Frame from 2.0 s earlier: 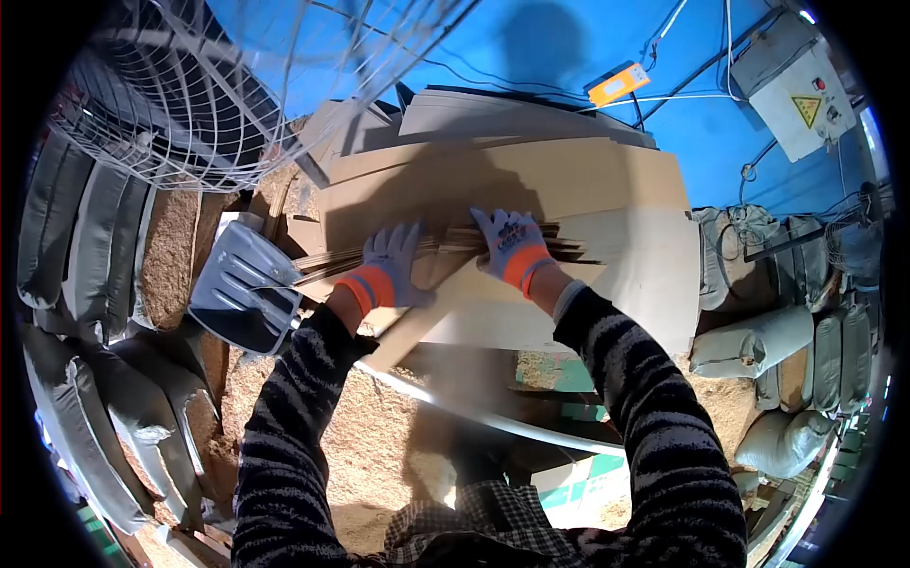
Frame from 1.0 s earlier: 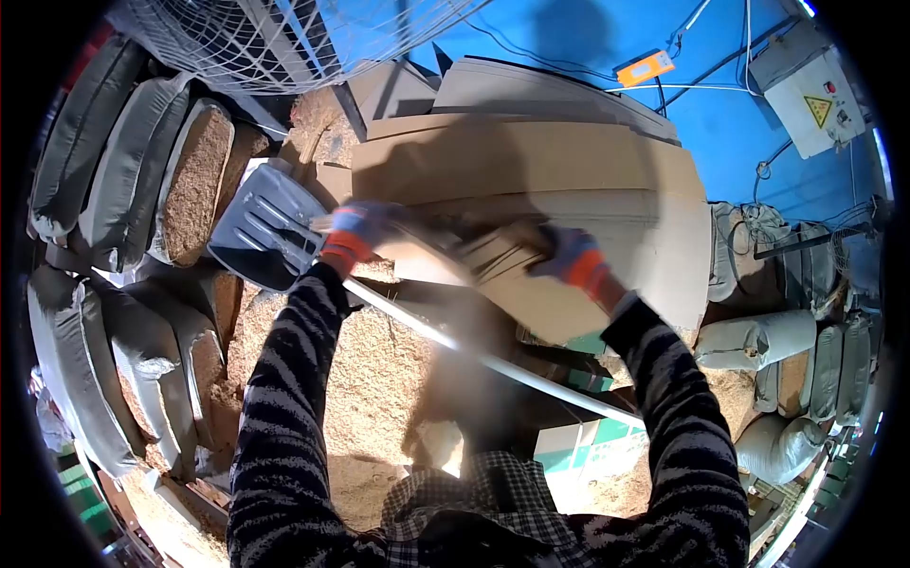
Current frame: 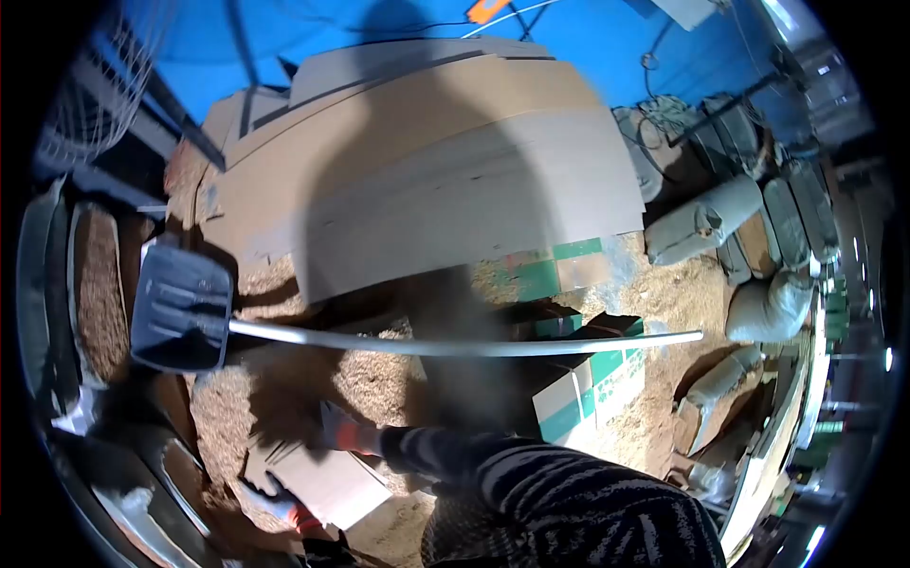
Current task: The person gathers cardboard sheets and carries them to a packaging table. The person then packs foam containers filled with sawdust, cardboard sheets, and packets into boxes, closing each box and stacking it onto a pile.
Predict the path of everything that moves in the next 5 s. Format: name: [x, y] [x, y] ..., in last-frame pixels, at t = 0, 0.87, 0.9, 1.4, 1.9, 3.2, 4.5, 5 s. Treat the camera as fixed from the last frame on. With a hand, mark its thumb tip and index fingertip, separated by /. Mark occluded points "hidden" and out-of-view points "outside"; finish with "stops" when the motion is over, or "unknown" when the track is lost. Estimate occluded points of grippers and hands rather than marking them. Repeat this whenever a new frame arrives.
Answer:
bundle of brown cardboard sheets: [316, 476] [333, 417] stops
bunch of long tan cardboard sheets: [398, 135] [402, 140] [398, 140] [430, 180] [430, 188] [521, 124] [533, 103] [513, 148]
bundle of torn cardboard sheets: hidden hidden hidden hidden hidden [259, 173] [296, 229] [278, 494]
left hand: [260, 484]/[236, 487] [388, 192]/[374, 145] [383, 184]/[367, 138] [331, 152]/[315, 134] [348, 198]/[323, 175] [251, 213]/[229, 191] [298, 310]/[246, 268] [274, 523]/[272, 511]
right hand: [310, 442]/[316, 397] [470, 181]/[432, 145] [470, 180]/[431, 147] [471, 183]/[450, 155] [480, 182]/[457, 145] [433, 132]/[404, 123] [486, 130]/[469, 95] [433, 369]/[428, 341]

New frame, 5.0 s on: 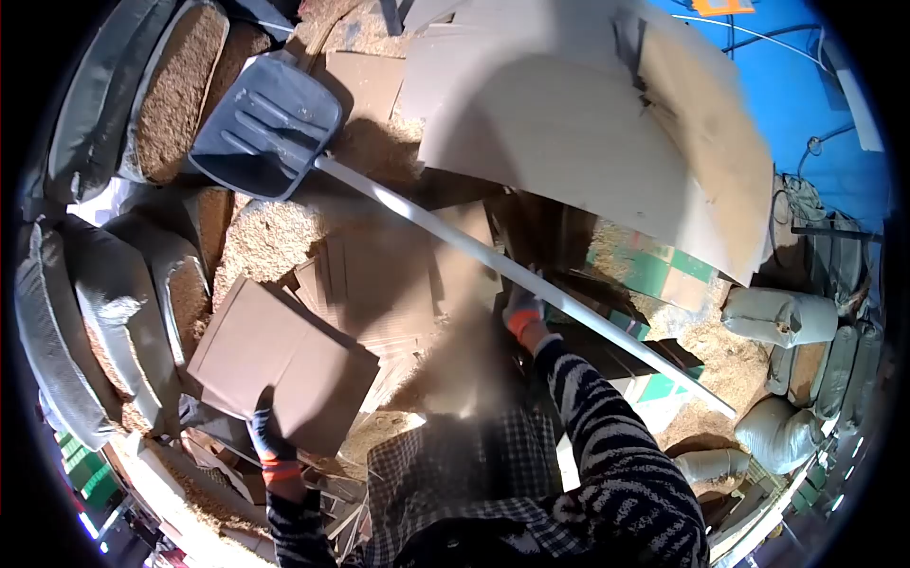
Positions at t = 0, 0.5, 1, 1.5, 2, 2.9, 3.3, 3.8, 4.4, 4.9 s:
bundle of brown cardboard sheets: [384, 284] [384, 284] [373, 296] [343, 305] [316, 366] [291, 291] [276, 325] [291, 376] [322, 428] outside
bundle of torn cardboard sheets: [284, 362] [299, 361] [289, 368] [297, 378] [273, 397] [330, 375] [292, 402] [351, 335] hidden hidden
left hand: [264, 395]/[267, 378] [269, 388]/[275, 378] [266, 395]/[272, 384] [289, 405]/[279, 390] [268, 422]/[258, 407] [306, 436]/[288, 421] [286, 444]/[279, 425] [296, 404]/[296, 396] [367, 415]/[362, 397] outside
right hand: [506, 303]/[517, 274] [491, 259]/[506, 239] [479, 259]/[491, 245] [450, 266]/[447, 253] [436, 364]/[445, 347] [389, 304]/[408, 250] [364, 308]/[379, 270] [357, 321]/[356, 275] [405, 337]/[402, 330] outside

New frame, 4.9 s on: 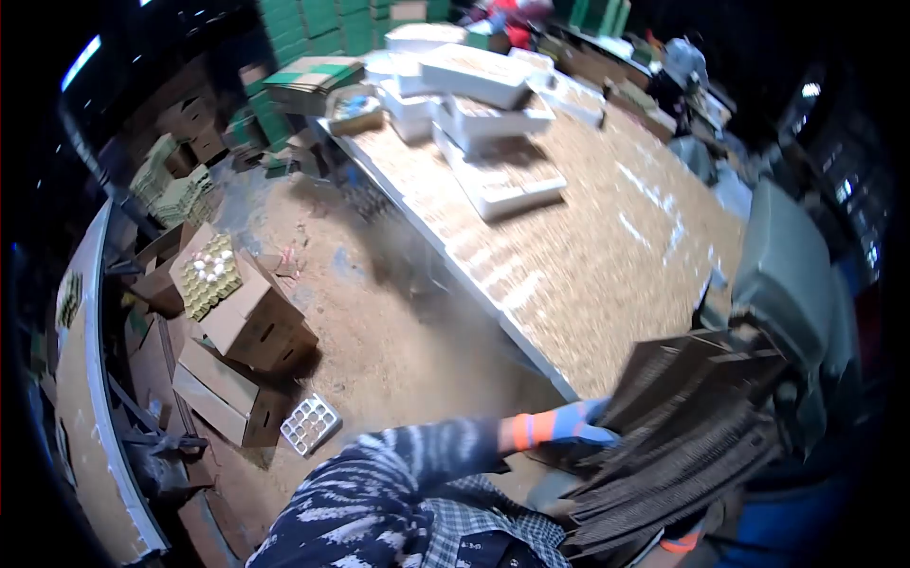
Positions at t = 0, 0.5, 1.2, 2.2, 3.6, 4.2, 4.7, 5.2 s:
bundle of brown cardboard sheets: [682, 433] [331, 201] [227, 66] [384, 37] stops
green and brown cardboard box: [313, 74] [313, 74] [313, 74] [313, 74] [291, 50] [296, 28] [302, 41] [316, 37]
left hand: [615, 445]/[632, 411] [299, 279]/[301, 246] [197, 115]/[211, 108] [365, 53]/[371, 50] [294, 40]/[303, 37] [297, 18]/[304, 19] [297, 33]/[305, 32] [296, 29]/[306, 29]
right hand: [694, 461]/[684, 444] [395, 207]/[387, 201] [250, 51]/[251, 55] [391, 31]/[401, 38] [304, 29]/[314, 15] [281, 27]/[284, 22] [281, 37]/[291, 32] [300, 52]/[302, 55]

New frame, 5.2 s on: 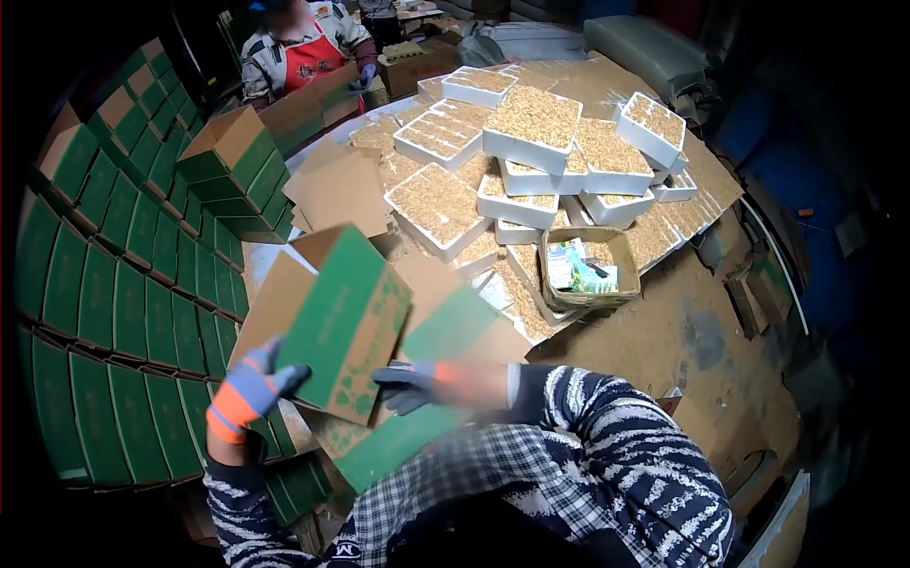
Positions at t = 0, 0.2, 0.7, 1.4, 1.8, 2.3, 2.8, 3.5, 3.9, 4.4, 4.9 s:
green and brown cardboard box: [324, 324] [339, 349] [334, 350] [382, 341] [377, 308] [381, 312] [383, 311] [383, 311] [383, 311] [313, 312] [266, 299]
white foam container of sawdust: [438, 210] [438, 210] [427, 199] [369, 229] [356, 297] [388, 319] [388, 319] [388, 319] hidden hidden hidden
brown cardboard sheet: [343, 196] [343, 196] [343, 196] [343, 196] [343, 196] [343, 196] [345, 203] [379, 311] [354, 328] [296, 330] [254, 299]
small white and green packet: hidden hidden hidden hidden hidden hidden [567, 257] [420, 238] [388, 331] [331, 327] [270, 303]
left hand: [301, 369]/[293, 342] [335, 426]/[338, 410] [255, 377]/[229, 352] [279, 300]/[296, 276] [306, 345]/[277, 300] [283, 309]/[275, 277] [334, 240]/[323, 241] [345, 383]/[355, 364] [270, 352]/[257, 320] [246, 366]/[268, 337] [334, 362]/[314, 345]
right hand: [387, 372]/[374, 374] [472, 237]/[463, 244] [433, 209]/[419, 214] [451, 216]/[424, 199] [426, 293]/[423, 275] [557, 246]/[569, 233] [564, 270]/[562, 254] [435, 257]/[428, 240] [448, 249]/[439, 186] [353, 296]/[352, 254] [294, 286]/[296, 276]

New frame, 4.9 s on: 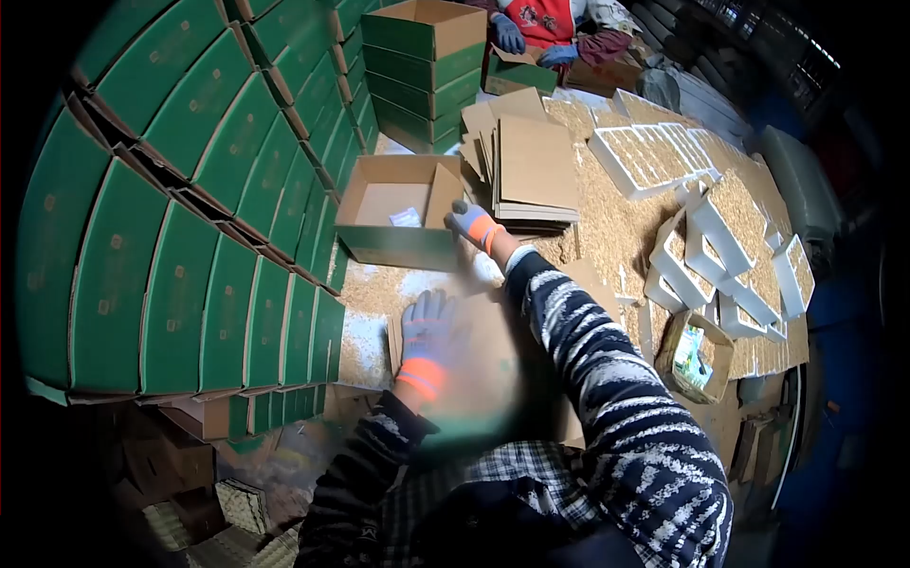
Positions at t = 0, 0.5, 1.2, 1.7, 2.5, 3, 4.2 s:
green and brown cardboard box: [476, 366] [504, 362] [548, 332] [562, 319] [537, 316] stops
white foam container of sawdust: [727, 223] [727, 223] [727, 223] [727, 223] [733, 216] [726, 237] [521, 303]
left hand: [466, 329]/[452, 299] [479, 349]/[456, 308] [512, 228]/[509, 215] [517, 304]/[527, 271] [549, 362]/[550, 362] [507, 313]/[493, 254] [471, 312]/[468, 242]
right hand: [446, 219]/[449, 208] [569, 320]/[576, 264] [676, 429]/[675, 425] [623, 397]/[607, 334] [732, 262]/[748, 245] [742, 263]/[753, 294] [605, 323]/[603, 313]

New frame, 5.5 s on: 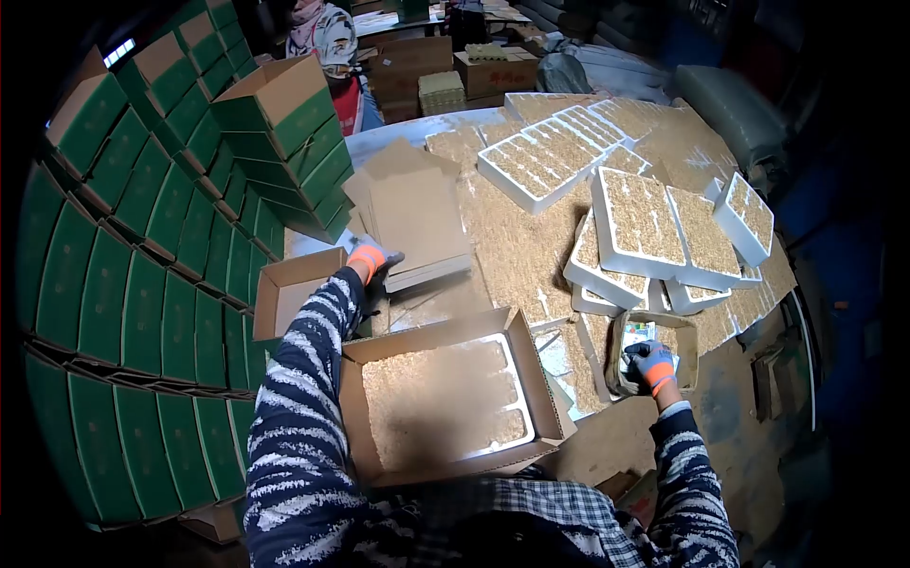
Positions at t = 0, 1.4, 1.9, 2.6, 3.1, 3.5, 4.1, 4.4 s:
green and brown cardboard box: [444, 400] [444, 400] [444, 400] [376, 295] [278, 297] [283, 315] stops
brown cardboard sheet: [418, 217] [448, 410] [440, 410] [356, 296] [270, 292] [284, 302] stops
narrow cardboard strip: hidden [401, 319] [553, 290] [545, 303] [540, 312] stops
green and brown cardboard box: [448, 438] [448, 438] [448, 438] [448, 438] [448, 438] [464, 394] [387, 377] [417, 375]
left hand: [401, 256]/[374, 250] [414, 458]/[437, 414] [331, 428]/[323, 397] [268, 353]/[243, 340] [294, 353]/[258, 341] [377, 423]/[357, 392] [327, 463]/[323, 432] [312, 393]/[305, 368]
right hand: [630, 354]/[628, 350] [475, 346]/[463, 326] [577, 289]/[599, 239] [451, 291]/[472, 238] [323, 292]/[332, 271] [427, 461]/[394, 446] [457, 432]/[454, 418] [476, 470]/[481, 452]

